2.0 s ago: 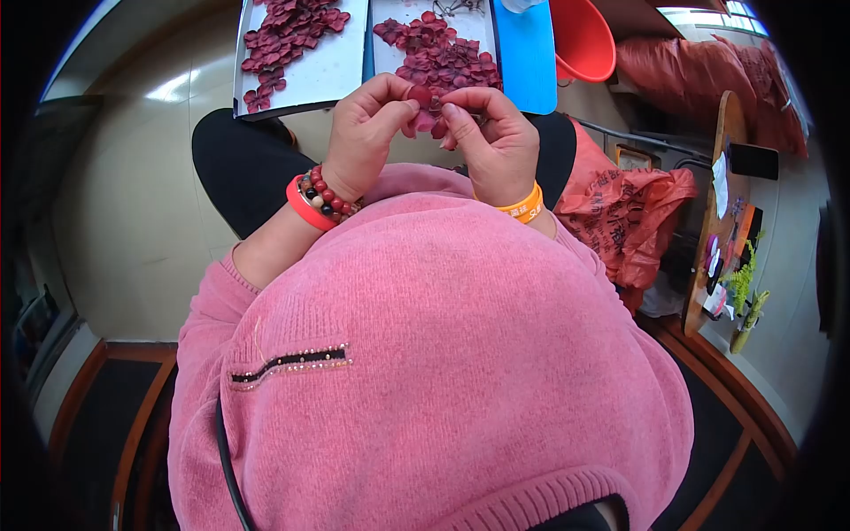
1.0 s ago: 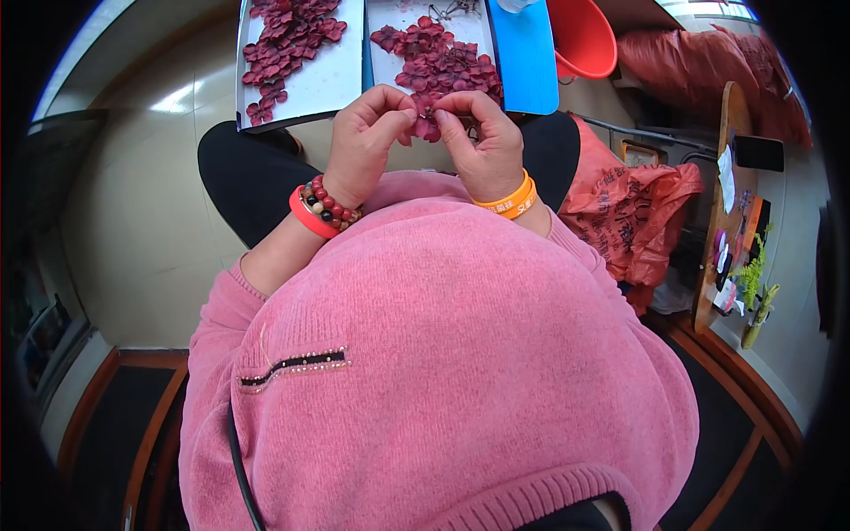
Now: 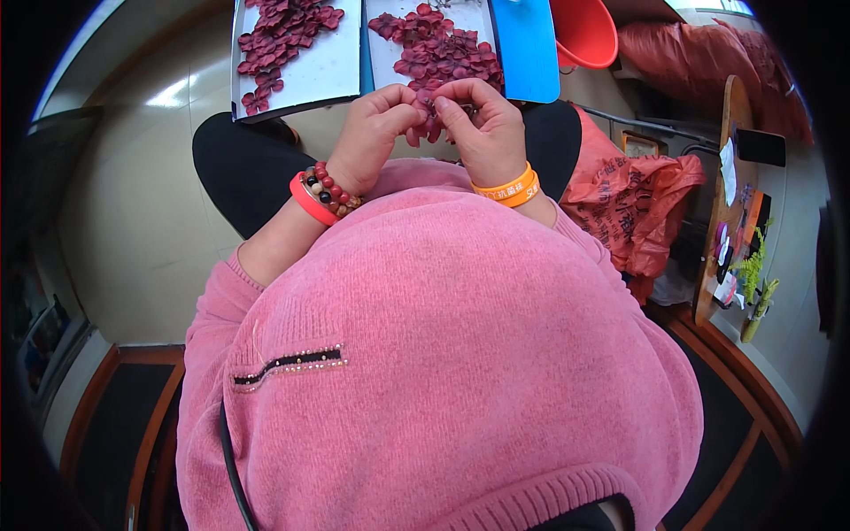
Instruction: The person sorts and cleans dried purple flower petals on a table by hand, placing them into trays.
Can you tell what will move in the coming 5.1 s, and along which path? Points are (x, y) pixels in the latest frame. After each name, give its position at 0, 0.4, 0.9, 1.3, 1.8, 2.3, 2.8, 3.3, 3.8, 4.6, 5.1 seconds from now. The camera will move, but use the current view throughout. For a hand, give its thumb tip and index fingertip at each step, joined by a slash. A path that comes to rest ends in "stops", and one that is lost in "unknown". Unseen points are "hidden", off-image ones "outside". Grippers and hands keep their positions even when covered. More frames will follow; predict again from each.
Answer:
purple flower sprig: (425, 119) (431, 117) (429, 125) (437, 126) (457, 120) (443, 94) (448, 94) (453, 92) (464, 100) (468, 105) (454, 108)
single purple floret: hidden hidden hidden hidden hidden (436, 62) (447, 63) (459, 71) (470, 80) hidden hidden
left hand: (420, 110)/(426, 115) (420, 97)/(423, 88) (419, 113)/(417, 109) (429, 115)/(430, 112) (404, 68)/(399, 55) (438, 71)/(427, 68) (448, 73)/(451, 75) (449, 82)/(451, 80) (443, 87)/(456, 78) (456, 103)/(469, 88) (447, 93)/(444, 85)
right hand: (440, 101)/(437, 96) (439, 103)/(435, 97) (431, 114)/(429, 108) (443, 115)/(443, 117) (454, 107)/(456, 111) (449, 85)/(451, 86) (458, 84)/(461, 84) (465, 86)/(473, 84) (463, 86)/(461, 83) (471, 83)/(464, 77) (460, 91)/(453, 88)

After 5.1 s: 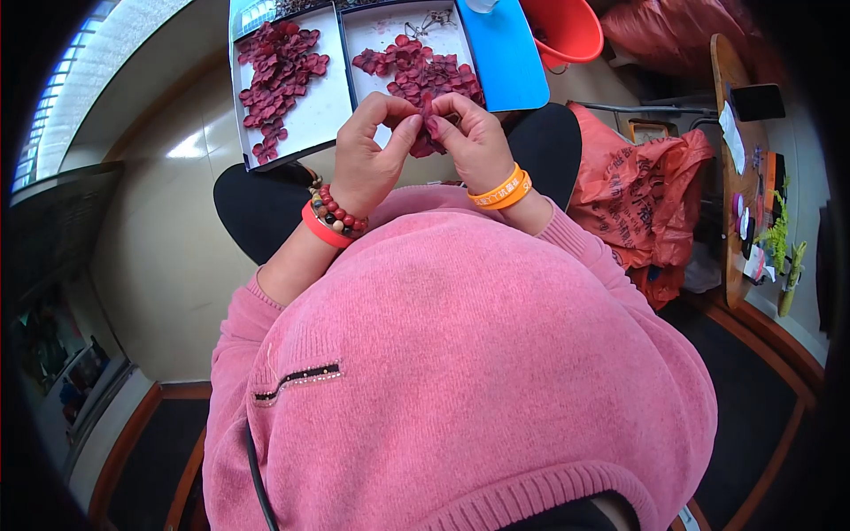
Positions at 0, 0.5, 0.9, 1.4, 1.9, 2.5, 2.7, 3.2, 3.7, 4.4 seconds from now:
purple flower sprig: (426, 135) (428, 143) (432, 138) (438, 140) (415, 148) (439, 143) (447, 139) (433, 142) (424, 131) (429, 136)
single purple floret: hidden hidden hidden hidden hidden hidden hidden (402, 89) (420, 102) (431, 112)
left hand: (416, 122)/(412, 116) (400, 136)/(404, 140) (392, 127)/(389, 120) (425, 134)/(424, 127) (402, 130)/(406, 131) (402, 91)/(393, 82) (399, 87)/(383, 79) (402, 87)/(399, 83) (411, 105)/(412, 101) (416, 120)/(424, 112)
right hand: (430, 117)/(424, 116) (433, 129)/(429, 127) (446, 105)/(428, 115) (439, 112)/(434, 112) (419, 139)/(416, 137) (442, 128)/(446, 129) (447, 129)/(450, 131) (435, 129)/(436, 131) (433, 116)/(437, 113) (437, 123)/(440, 117)

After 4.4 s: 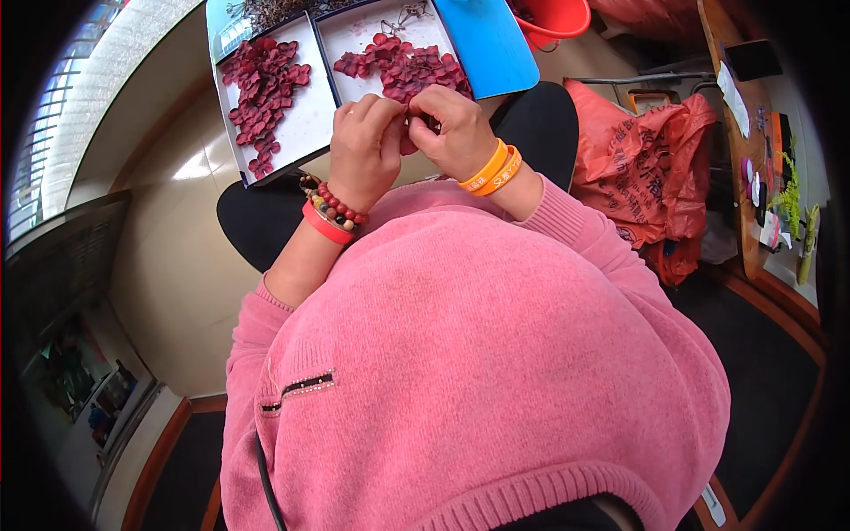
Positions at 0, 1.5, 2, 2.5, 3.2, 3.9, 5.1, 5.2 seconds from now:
purple flower sprig: (408, 133) (421, 143) (409, 151) (426, 148) (443, 136) (421, 130) (411, 151) (403, 141)
left hand: (393, 119)/(399, 110) (408, 142)/(411, 129) (383, 122)/(394, 113) (399, 133)/(405, 137) (390, 108)/(381, 103) (384, 118)/(390, 94) (381, 108)/(387, 109) (388, 110)/(394, 112)
right hand: (415, 119)/(417, 113) (413, 116)/(412, 121) (407, 119)/(404, 124) (416, 122)/(411, 125) (435, 124)/(443, 129) (417, 117)/(417, 120) (409, 137)/(416, 135) (408, 132)/(415, 130)

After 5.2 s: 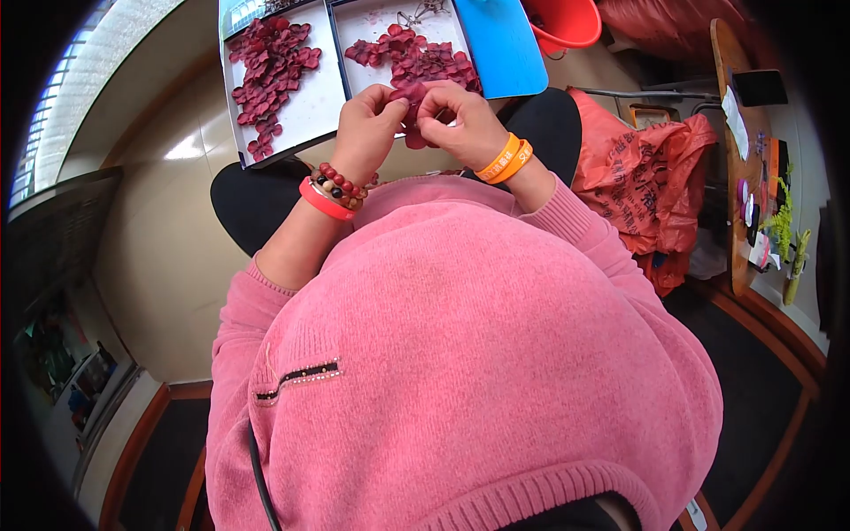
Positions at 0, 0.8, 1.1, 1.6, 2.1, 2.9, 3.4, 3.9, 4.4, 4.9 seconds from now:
purple flower sprig: (416, 133) (420, 126) (419, 125) (422, 127) (423, 127) (433, 128) (434, 127) (434, 130) (438, 130) (438, 124)
single purple floret: (410, 97) (416, 99) (414, 100) (423, 96) (421, 92) (430, 100) (429, 96) (424, 102) (421, 103) (427, 91)
left hand: (403, 100)/(408, 103) (411, 103)/(417, 105) (413, 104)/(416, 106) (413, 108)/(414, 106) (414, 105)/(418, 102) (428, 120)/(428, 114) (422, 120)/(429, 107) (412, 119)/(419, 104) (417, 125)/(410, 106) (420, 116)/(413, 117)
right hand: (422, 124)/(428, 123) (429, 105)/(433, 104) (428, 110)/(434, 107) (434, 110)/(440, 108) (434, 102)/(437, 100) (440, 114)/(445, 106) (436, 103)/(434, 97) (434, 104)/(432, 102) (434, 103)/(438, 104) (443, 94)/(446, 97)

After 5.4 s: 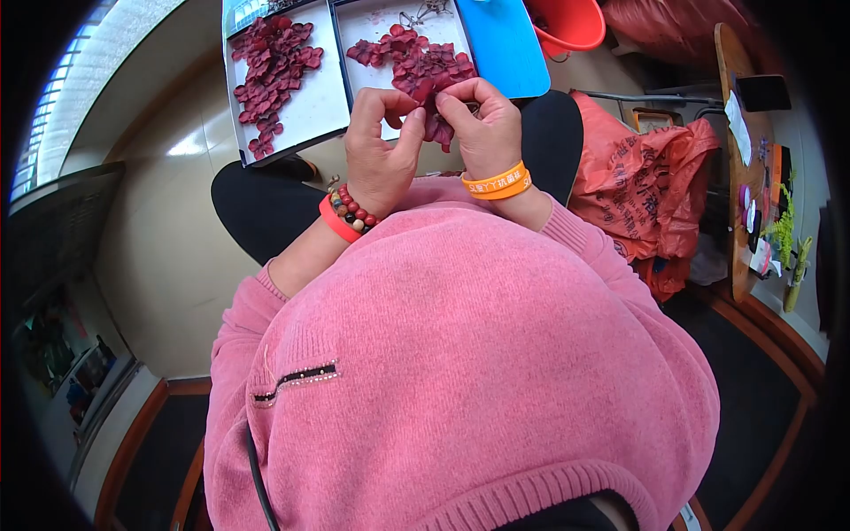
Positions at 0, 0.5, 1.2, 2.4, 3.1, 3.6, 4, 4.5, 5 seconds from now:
purple flower sprig: (434, 122) (439, 119) (451, 125) (428, 151) (412, 127) (387, 115) (416, 116) (404, 137) (385, 99)
single purple floret: (425, 93) (426, 91) (432, 91) (400, 84) hidden hidden hidden (367, 77) (351, 33)
left hand: (420, 113)/(409, 100) (424, 118)/(412, 106) (435, 134)/(437, 119) (403, 82)/(398, 79) (401, 118)/(399, 125) (369, 100)/(370, 102) (385, 94)/(389, 97) (359, 74)/(362, 74) (350, 58)/(351, 55)
right hand: (440, 97)/(441, 99) (445, 91)/(445, 94) (451, 91)/(448, 92) (417, 117)/(416, 115) (417, 112)/(420, 110) (377, 109)/(384, 107) (400, 101)/(403, 102) (387, 120)/(391, 117) (373, 91)/(375, 90)

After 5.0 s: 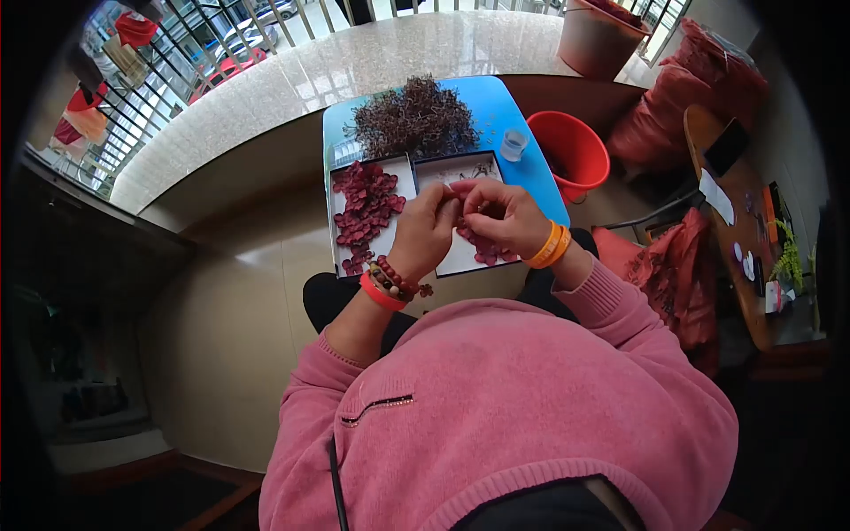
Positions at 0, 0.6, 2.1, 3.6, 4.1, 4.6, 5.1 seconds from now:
purple flower sprig: (474, 228) (475, 227) (481, 236) (478, 266) (484, 279) (491, 271) (504, 275)
single purple floret: (458, 190) (459, 203) (480, 210) hidden hidden hidden hidden
left hand: (455, 204)/(454, 203) (459, 208)/(465, 209) (467, 228)/(472, 218) (464, 249)/(465, 247) (470, 254)/(469, 257) (483, 248)/(481, 251) (466, 234)/(455, 228)
right hand: (472, 222)/(472, 222) (475, 214)/(475, 214) (481, 212)/(475, 207) (476, 246)/(473, 245) (478, 257)/(476, 255) (490, 255)/(490, 256) (502, 259)/(504, 263)

